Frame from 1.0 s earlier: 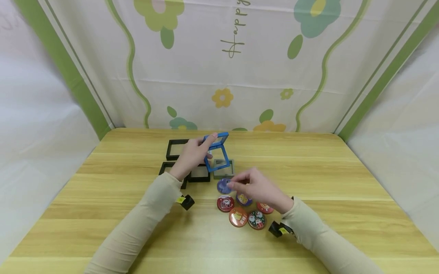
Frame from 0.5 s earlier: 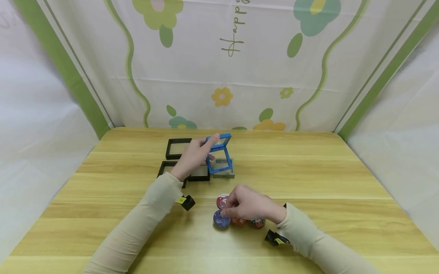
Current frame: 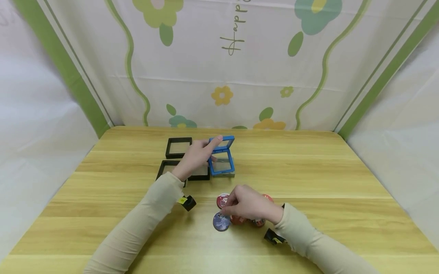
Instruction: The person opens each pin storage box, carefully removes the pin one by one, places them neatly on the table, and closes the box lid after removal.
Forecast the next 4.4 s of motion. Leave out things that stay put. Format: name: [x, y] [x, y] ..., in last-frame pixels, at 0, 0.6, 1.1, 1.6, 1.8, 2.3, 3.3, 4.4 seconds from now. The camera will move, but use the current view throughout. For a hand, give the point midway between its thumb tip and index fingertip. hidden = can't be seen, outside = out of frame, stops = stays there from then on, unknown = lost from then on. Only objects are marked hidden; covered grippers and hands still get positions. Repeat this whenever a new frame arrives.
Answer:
blue hinged display box: [221, 157] [223, 147] [229, 134] [228, 138] [227, 140] [226, 142] stops
left hand: [220, 144] [224, 130] [231, 120] [231, 124] [230, 126] [227, 128] [227, 140] [225, 151]
right hand: [226, 217] [247, 180] [251, 177] [253, 172] [252, 172] [252, 173] [252, 175] [251, 177]

